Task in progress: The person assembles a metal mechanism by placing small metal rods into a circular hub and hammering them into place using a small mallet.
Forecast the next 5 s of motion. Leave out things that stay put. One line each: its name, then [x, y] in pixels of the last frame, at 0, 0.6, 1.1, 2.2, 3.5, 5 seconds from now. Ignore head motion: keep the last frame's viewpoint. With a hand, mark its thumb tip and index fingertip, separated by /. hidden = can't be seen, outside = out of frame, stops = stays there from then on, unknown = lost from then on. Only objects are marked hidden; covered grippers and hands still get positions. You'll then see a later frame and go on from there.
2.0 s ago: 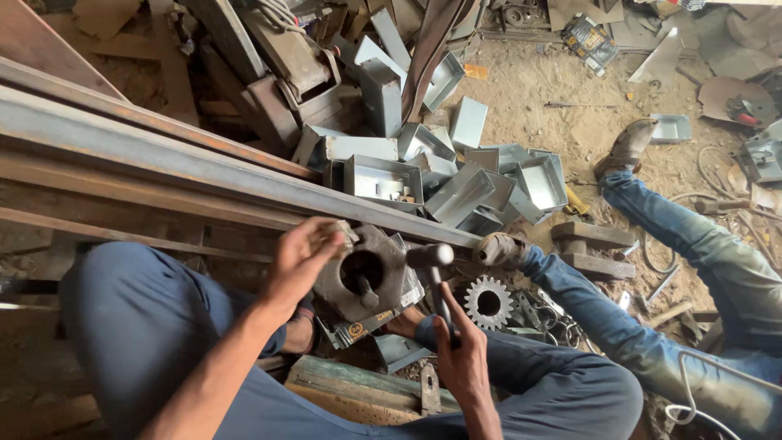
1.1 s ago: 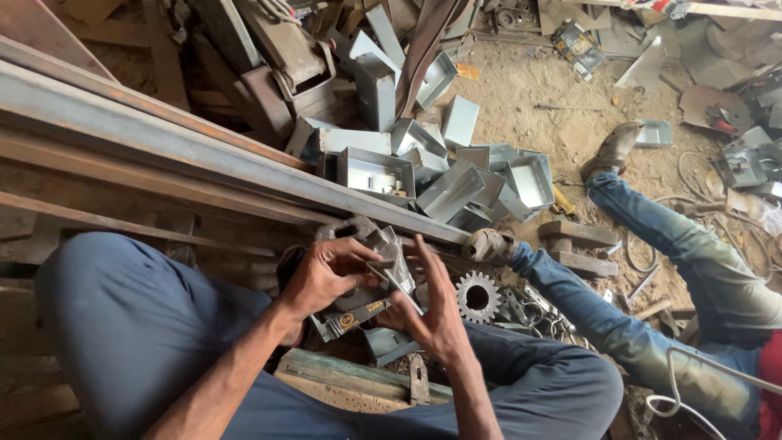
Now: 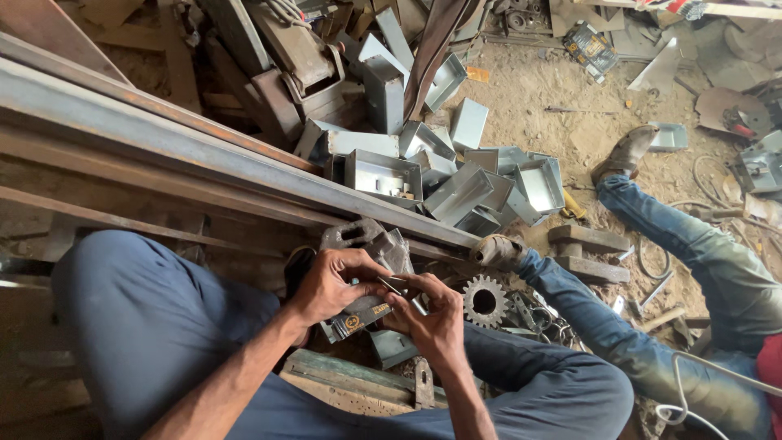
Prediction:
small metal latch assembly: [390, 286] [386, 311] [392, 306] [401, 292] [388, 285] [370, 275]
left hand: [385, 291]/[388, 277] [380, 319]/[388, 295] [389, 307]/[395, 291] [396, 293]/[394, 285] [378, 285]/[376, 272] [374, 279]/[379, 258]
right hand: [389, 301]/[392, 282] [388, 323]/[395, 281] [384, 322]/[396, 302] [391, 306]/[398, 297] [380, 302]/[395, 300] [457, 311]/[439, 292]

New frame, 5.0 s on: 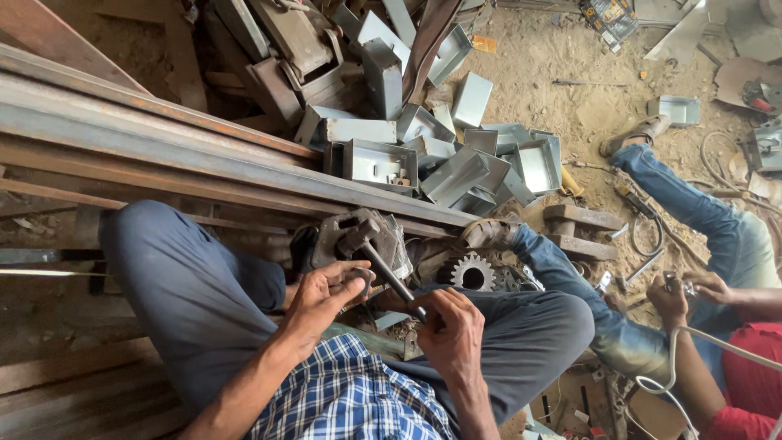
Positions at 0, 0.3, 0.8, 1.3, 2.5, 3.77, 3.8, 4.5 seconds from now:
ball-peen hammer: [384, 269] [386, 261] [384, 257] [393, 256] [394, 265] [417, 258] [417, 257] [406, 260]
small metal latch assembly: [359, 280] [368, 269] [329, 234] [326, 237] [319, 225] [351, 223] stops
short steel punch: hidden hidden [352, 269] [352, 269] [352, 269] [349, 254] [347, 250] [341, 207]
left hand: [362, 285]/[369, 264] [361, 278]/[359, 258] [330, 236]/[324, 230] [333, 244]/[321, 232] [323, 235]/[316, 218] [353, 261]/[355, 246] [354, 255]/[352, 242] [350, 215]/[346, 191]
right hand: [435, 319]/[420, 302] [439, 304]/[428, 292] [387, 279]/[401, 265] [403, 284]/[401, 251] [404, 289]/[399, 261] [417, 286]/[425, 259] [418, 286]/[425, 259] [413, 288]/[417, 263]

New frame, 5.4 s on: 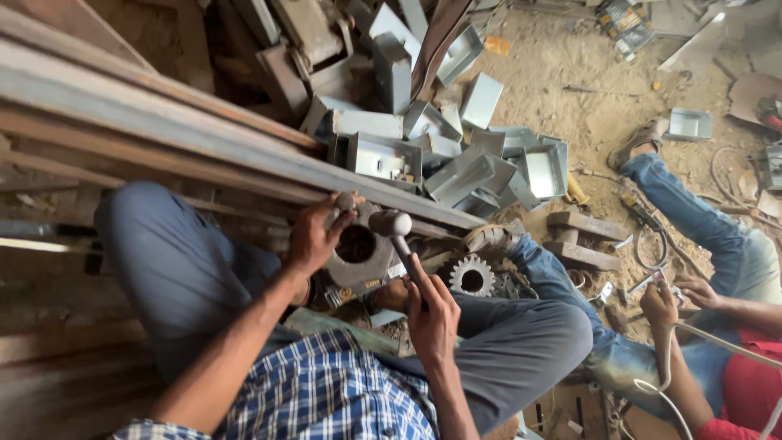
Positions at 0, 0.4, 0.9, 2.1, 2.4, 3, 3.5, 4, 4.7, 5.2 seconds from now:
ball-peen hammer: [403, 253] [384, 248] [385, 250] [389, 232] [385, 238] [389, 235] [382, 226] [380, 227] [395, 222] [398, 264]
left hand: [355, 214]/[357, 199] [351, 216]/[356, 201] [348, 215]/[353, 203] [352, 214]/[349, 205] [354, 216]/[350, 198] [354, 215]/[353, 198] [354, 213]/[350, 198] [353, 209]/[350, 195] [356, 205]/[352, 191] [358, 193]/[350, 216]
right hand: [414, 284]/[415, 252] [400, 285]/[396, 247] [399, 283]/[395, 247] [400, 269]/[402, 234] [392, 266]/[394, 238] [395, 268]/[398, 240] [391, 260]/[393, 233] [387, 261]/[389, 236] [390, 257]/[405, 229] [396, 293]/[405, 269]

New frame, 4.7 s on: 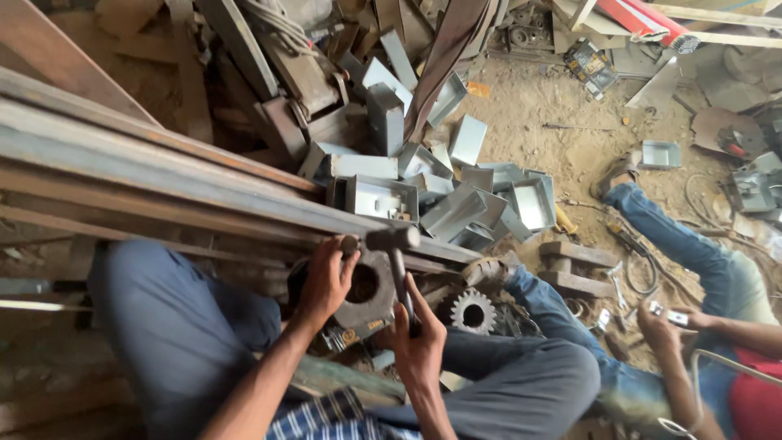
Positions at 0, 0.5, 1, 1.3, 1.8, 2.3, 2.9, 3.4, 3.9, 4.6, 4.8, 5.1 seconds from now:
ball-peen hammer: [398, 269] [402, 308] [395, 314] [393, 321] [412, 312] [380, 278] [376, 281] [376, 288] [382, 291] [417, 324] [415, 316] [416, 318]
small metal latch assembly: hidden [364, 266] [366, 265] [362, 269] [355, 263] [350, 257] [344, 263] [346, 270] [356, 265] [333, 198] hidden hidden
left hand: [358, 253]/[353, 240] [359, 241]/[352, 264] [353, 240]/[349, 261] [348, 244]/[346, 264] [338, 248]/[347, 235] [341, 254]/[357, 225] [334, 254]/[355, 228] [332, 259]/[355, 231] [339, 249]/[359, 251] [337, 196]/[353, 229] [336, 259]/[345, 289] [382, 314]/[370, 316]
right hand: [396, 304]/[409, 274] [402, 339]/[410, 313] [397, 346]/[405, 320] [396, 350]/[405, 322] [408, 346]/[420, 315] [375, 307]/[388, 278] [376, 314]/[388, 282] [376, 320]/[388, 288] [377, 322]/[391, 293] [414, 348]/[425, 320] stops

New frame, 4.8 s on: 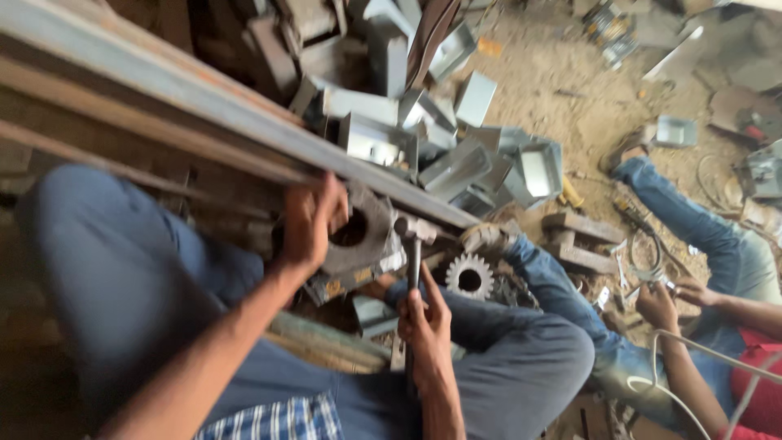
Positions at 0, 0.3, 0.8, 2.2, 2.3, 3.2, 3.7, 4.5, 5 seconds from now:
ball-peen hammer: [414, 263] [416, 264] [432, 286] [423, 282] [423, 283] [417, 280] [423, 278] [428, 265] [426, 230]
small metal plate with hole: hidden hidden hidden [360, 216] [356, 217] [361, 212] [373, 210] [379, 210] [370, 209]
left hand: [327, 179]/[336, 220] [378, 253]/[363, 257] [348, 205]/[346, 182] [356, 217]/[370, 199] [360, 226]/[372, 203] [358, 205]/[367, 201] [373, 217]/[369, 212] [370, 213]/[384, 201] [342, 208]/[349, 184]
right hand: [412, 291]/[422, 264] [411, 296]/[423, 267] [421, 292]/[419, 294] [413, 291]/[410, 291] [414, 291]/[411, 291] [413, 288]/[404, 289] [419, 284]/[415, 290] [421, 284]/[426, 263] [419, 271]/[429, 230]

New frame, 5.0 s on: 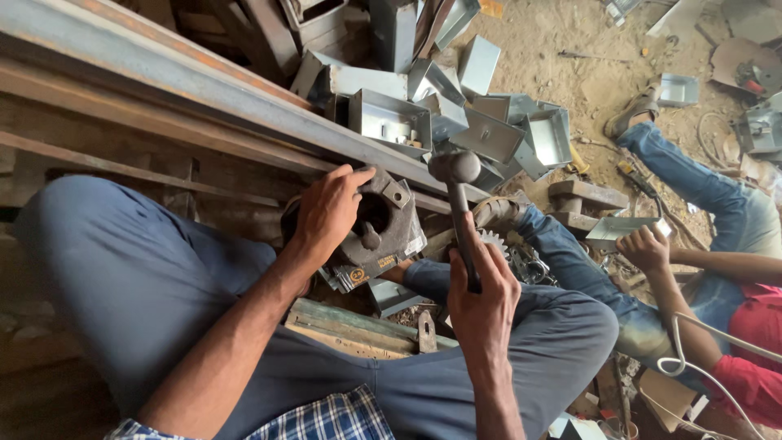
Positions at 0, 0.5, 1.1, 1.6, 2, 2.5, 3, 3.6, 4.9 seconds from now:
ball-peen hammer: [462, 214] [425, 229] [437, 237] stops
small metal pin: hidden hidden [349, 189] [353, 186] [346, 191] [378, 182] [384, 198] [386, 176] [375, 194]
left hand: [364, 194]/[370, 168] [364, 195]/[367, 168] [361, 192]/[359, 179] [366, 188]/[368, 170] [351, 199]/[348, 186] [381, 192]/[380, 176] [390, 212]/[392, 188] [392, 180]/[382, 175] [392, 198]/[383, 195]
right hand: [455, 257]/[467, 214] [420, 260]/[435, 222] [427, 262]/[450, 233] stops

